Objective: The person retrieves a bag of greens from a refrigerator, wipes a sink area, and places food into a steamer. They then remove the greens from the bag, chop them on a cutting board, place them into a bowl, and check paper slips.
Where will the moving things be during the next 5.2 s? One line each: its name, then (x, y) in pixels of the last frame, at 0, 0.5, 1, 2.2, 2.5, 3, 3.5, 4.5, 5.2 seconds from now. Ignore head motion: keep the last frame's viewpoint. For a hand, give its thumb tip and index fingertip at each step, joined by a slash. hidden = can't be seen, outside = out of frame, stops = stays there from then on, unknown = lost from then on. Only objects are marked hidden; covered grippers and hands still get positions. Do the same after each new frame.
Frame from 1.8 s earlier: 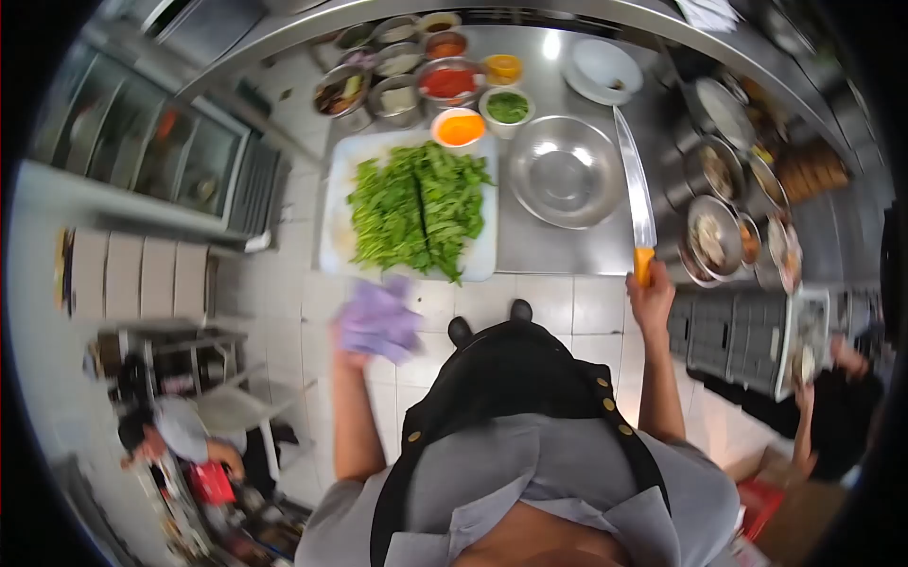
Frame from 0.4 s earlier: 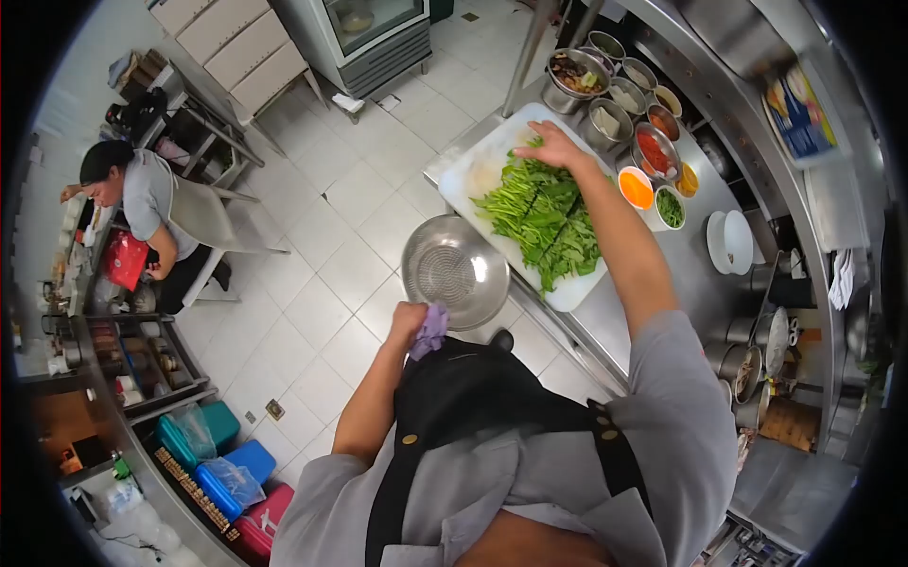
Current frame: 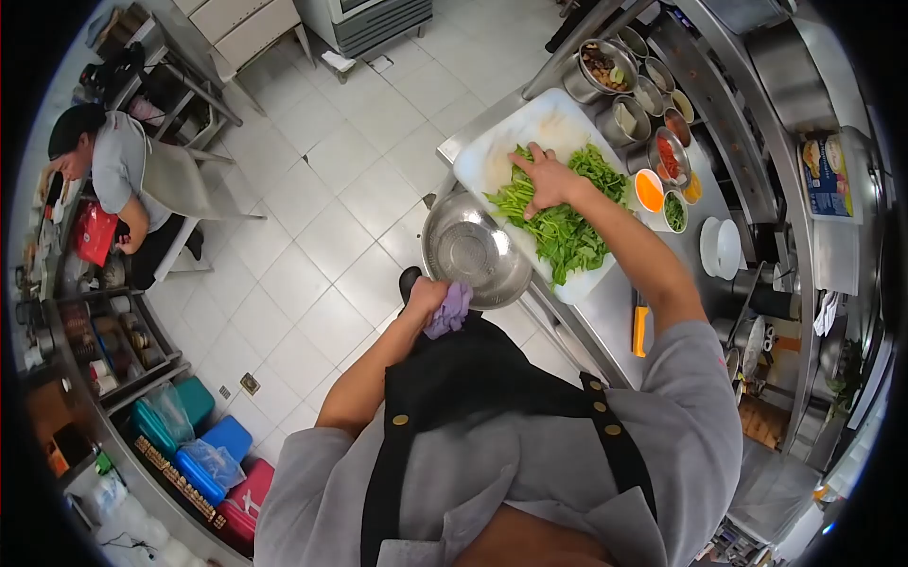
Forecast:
purple cloth: (450, 309) (434, 317) (459, 326) (437, 328) (447, 341) (463, 334) (458, 334) (466, 334) (455, 339)
steel colander bowl: (477, 251) (466, 259) (490, 273) (463, 269) (478, 285) (477, 277) (453, 273) (476, 277) (465, 276)
chopped leafy greens: (559, 213) (566, 219) (546, 236) (466, 265) (466, 272) (466, 261) (440, 261) (457, 262) (443, 264)
left hand: (444, 277)/(439, 287) (429, 286)/(418, 295) (453, 300)/(447, 312) (427, 303)/(424, 315) (438, 318)/(434, 331) (452, 312)/(452, 324) (440, 313)/(447, 326) (452, 313)/(459, 327) (440, 316)/(446, 331)
right hand: (534, 211)/(513, 150) (479, 274)/(453, 237) (570, 201)/(561, 151) (512, 260)/(506, 223) (574, 253)/(602, 189) (562, 228)/(548, 198) (471, 297)/(446, 262) (610, 242)/(621, 184) (607, 216)/(611, 196)

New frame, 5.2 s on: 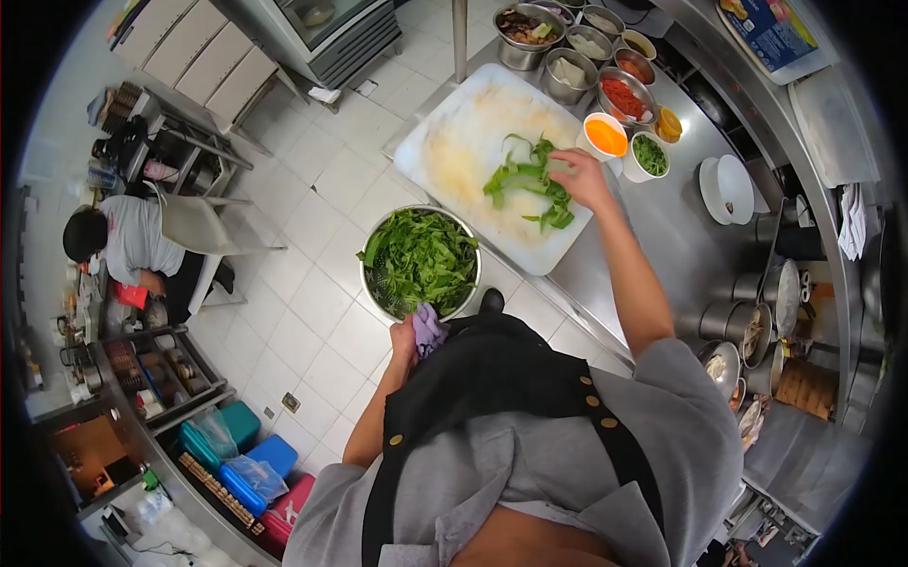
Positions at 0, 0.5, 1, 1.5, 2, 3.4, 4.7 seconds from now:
chef's knife with orange handle: hidden (635, 264) (515, 174) (539, 170) (537, 179) (553, 199) (565, 167)
purple cloth: (427, 329) (423, 321) (420, 319) (412, 312) (414, 309) (443, 319) (439, 319)
steel colander bowl: (420, 264) (419, 256) (414, 256) (410, 251) (420, 249) (443, 258) (439, 260)
chopped leafy greens: (420, 259) (419, 251) (413, 251) (409, 247) (419, 245) (443, 254) (439, 256)
left hand: (409, 307)/(417, 322) (405, 296)/(416, 308) (404, 295)/(412, 307) (397, 290)/(405, 303) (402, 287)/(405, 301) (428, 299)/(433, 313) (423, 299)/(430, 312)
right hand: (552, 172)/(553, 150) (633, 309)/(641, 306) (539, 217)/(553, 207) (547, 213)/(564, 208) (554, 222)/(565, 212) (569, 220)/(572, 198) (576, 197)/(581, 175)

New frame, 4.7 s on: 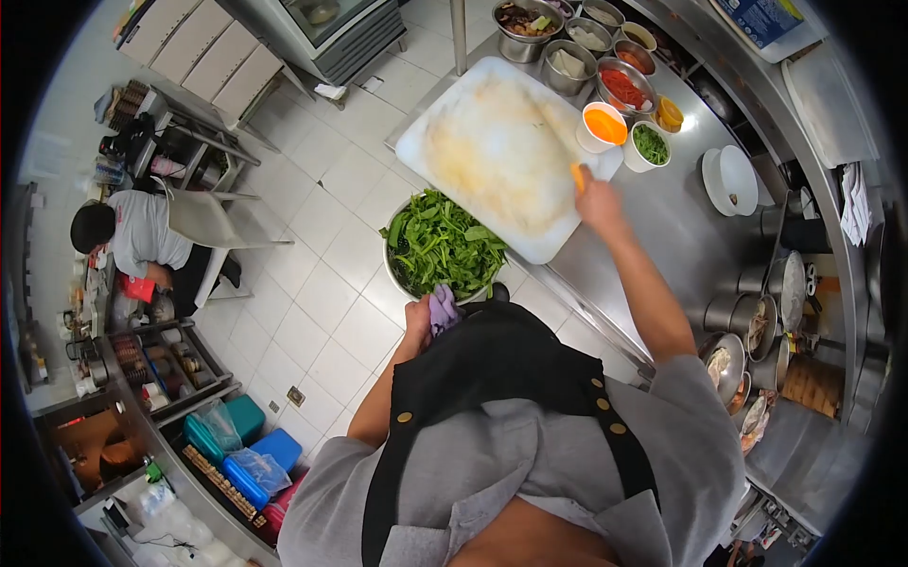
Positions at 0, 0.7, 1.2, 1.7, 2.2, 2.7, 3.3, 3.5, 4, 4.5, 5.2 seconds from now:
chef's knife with orange handle: (565, 153) (542, 240) (525, 239) (580, 212) (555, 203) (477, 170) (626, 260) (616, 244) stops
purple cloth: (443, 308) (436, 311) (384, 344) (394, 269) (486, 201) (408, 205) (290, 239) (362, 229) (610, 294) (602, 242) (608, 248)
steel colander bowl: (443, 248) (429, 249) (372, 272) (412, 186) (511, 131) stops
chopped leafy greens: (443, 244) (429, 245) (375, 266) (415, 180) (508, 127) (514, 134) (514, 134) (514, 134) (514, 134) (514, 134) (517, 149)
left hand: (427, 287)/(434, 301) (417, 291)/(427, 300) (361, 319)/(372, 323) (377, 235)/(387, 248) (479, 161)/(494, 168) (379, 199)/(397, 184) (257, 228)/(279, 208) (332, 211)/(350, 201) (490, 291)/(491, 284) (517, 140)/(495, 106) (518, 113)/(520, 100)
right hand: (578, 185)/(583, 163) (560, 260)/(557, 235) (550, 259)/(547, 233) (590, 262)/(590, 266) (559, 245)/(570, 236) (501, 228)/(511, 203) (628, 310)/(638, 297) (628, 284)/(641, 269) (623, 291)/(620, 261) (601, 263)/(608, 239) (520, 128)/(539, 113)

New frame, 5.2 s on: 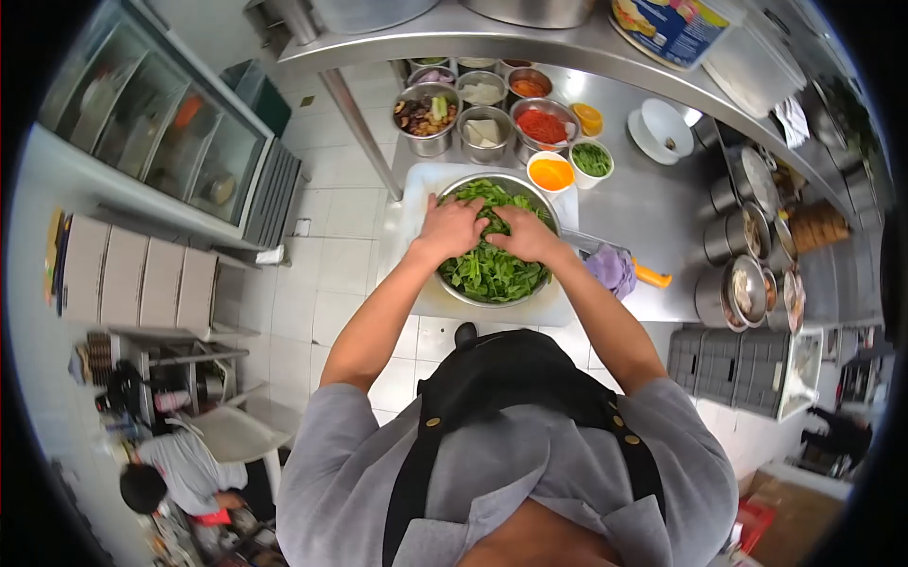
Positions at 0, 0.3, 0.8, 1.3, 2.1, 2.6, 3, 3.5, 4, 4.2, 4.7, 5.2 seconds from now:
chef's knife with orange handle: (613, 255) (613, 255) (613, 255) (613, 255) (613, 255) (613, 255) (613, 255) (613, 255) (613, 255) (613, 255) (613, 255) (621, 275)
purple cloth: (610, 271) (610, 271) (610, 271) (610, 271) (610, 271) (610, 271) (610, 271) (615, 273) (640, 285) (697, 274) (617, 291) (639, 283)
steel colander bowl: (494, 240) (494, 239) (493, 239) (493, 239) (493, 239) (493, 239) (493, 239) (493, 239) (493, 239) (493, 239) (493, 239) (476, 261)
chopped leafy greens: (492, 244) (493, 240) (493, 239) (493, 239) (493, 239) (493, 239) (493, 239) (493, 239) (493, 239) (493, 239) (493, 239) (476, 261)
pinch of golden-brown food pieces: hidden hidden hidden hidden hidden (422, 123) (486, 231) (486, 231) (486, 231) (486, 231) (486, 231) (464, 253)
left hand: (483, 221)/(474, 204) (430, 208)/(431, 190) (417, 213)/(414, 202) (431, 139)/(447, 118) (436, 139)/(444, 126) (438, 131)/(436, 127) (471, 186)/(480, 177) (550, 293)/(570, 270) (633, 299)/(631, 277) (623, 301)/(620, 286) (515, 311)/(512, 303) (473, 316)/(471, 311)
right hand: (492, 234)/(497, 206) (567, 219)/(561, 209) (563, 360)/(565, 350) (576, 372)/(577, 366) (564, 415)/(562, 422) (565, 409)/(562, 411) (580, 399)/(577, 399) (592, 281)/(596, 273) (643, 273)/(638, 272) (689, 250)/(688, 254) (611, 307)/(605, 292) (628, 279)/(627, 255)

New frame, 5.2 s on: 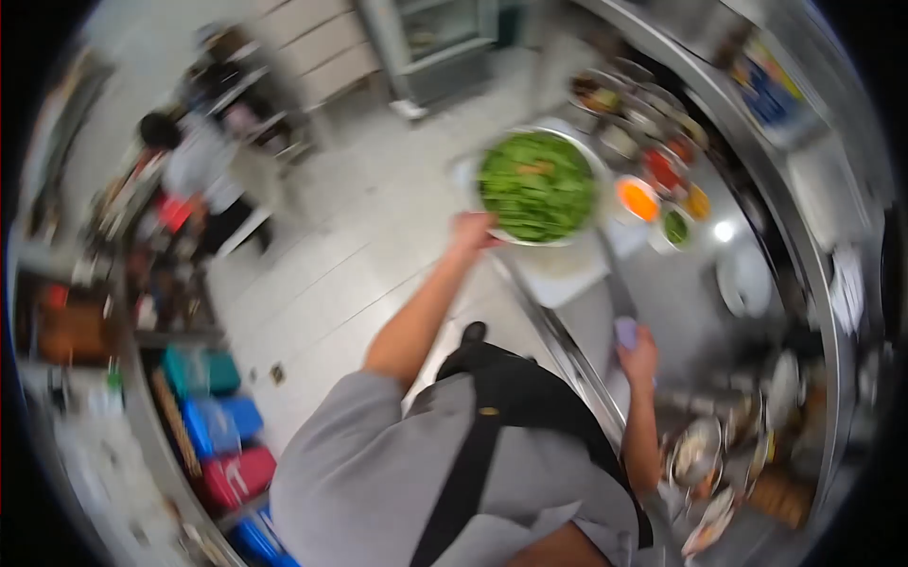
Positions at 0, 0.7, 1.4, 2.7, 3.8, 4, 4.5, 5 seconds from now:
chef's knife with orange handle: (620, 295) (364, 120) stops
purple cloth: (626, 333) (656, 284) (408, 180) stops
steel colander bowl: (536, 186) (435, 243) (493, 251) (547, 273) (605, 281) (617, 291) (612, 274) (631, 267)
chopped leafy greens: (536, 186) (435, 243) (492, 250) (547, 273) (600, 285) (612, 291) (609, 275) (628, 269)
pinch of golden-brown food pieces: (535, 169) (426, 230) (487, 229) (560, 249) (629, 263) (638, 271) (636, 259) (654, 244)
left hand: (496, 213)/(498, 215) (393, 277)/(396, 272) (419, 260)/(435, 250) (439, 260)/(459, 253) (514, 259)/(514, 252) (526, 266)/(532, 261) (527, 248)/(529, 243) (556, 235)/(563, 235)
right hand: (620, 343)/(637, 325) (646, 276)/(658, 263) (762, 421)/(777, 415) (773, 371)/(777, 359) (768, 357)/(766, 350) (756, 360)/(750, 363) (764, 366)/(755, 370) (751, 391)/(750, 382)

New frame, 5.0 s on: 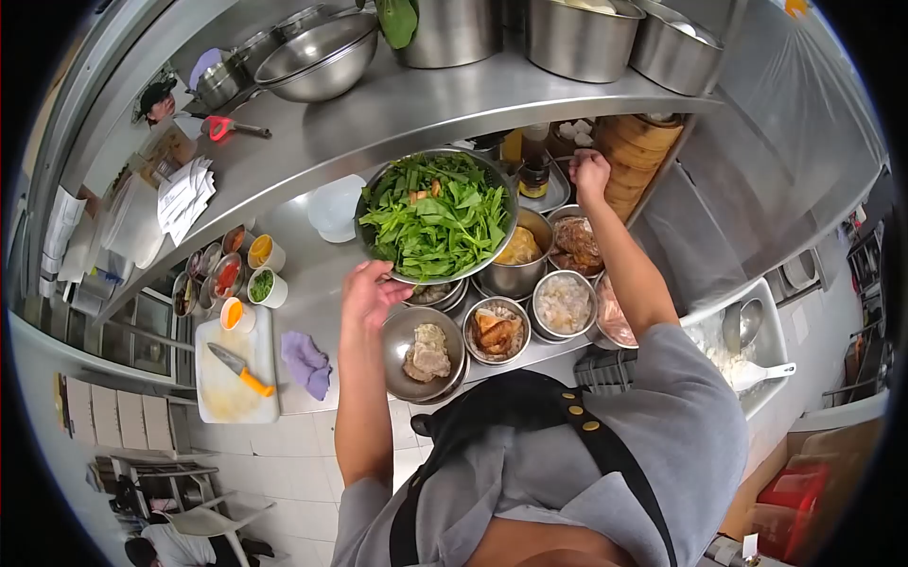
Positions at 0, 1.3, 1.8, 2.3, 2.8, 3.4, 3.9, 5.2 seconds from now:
steel colander bowl: (436, 215) (460, 211) (465, 206) (466, 203) (466, 207) (360, 223) (330, 210) (105, 360)
chopped leafy greens: (436, 218) (458, 212) (464, 207) (465, 205) (464, 210) (359, 224) (330, 210) (105, 360)
pinch of golden-brown food pieces: (426, 191) (441, 189) (446, 183) (455, 180) (456, 185) (362, 196) hidden hidden
metal spoon: (562, 159) (557, 168) (548, 169) (556, 148) (500, 164) (546, 148) hidden hidden
left hand: (386, 258)/(390, 255) (402, 253)/(409, 251) (408, 247)/(414, 245) (412, 245)/(417, 242) (419, 247)/(422, 242) (352, 261)/(362, 257) (339, 229)/(343, 229) (48, 291)/(48, 291)
right hand: (583, 146)/(575, 146) (572, 157)/(565, 157) (565, 155)/(557, 156) (584, 146)/(577, 144) (545, 161)/(535, 155) (545, 155)/(554, 137) (625, 213)/(642, 177) (53, 321)/(50, 305)

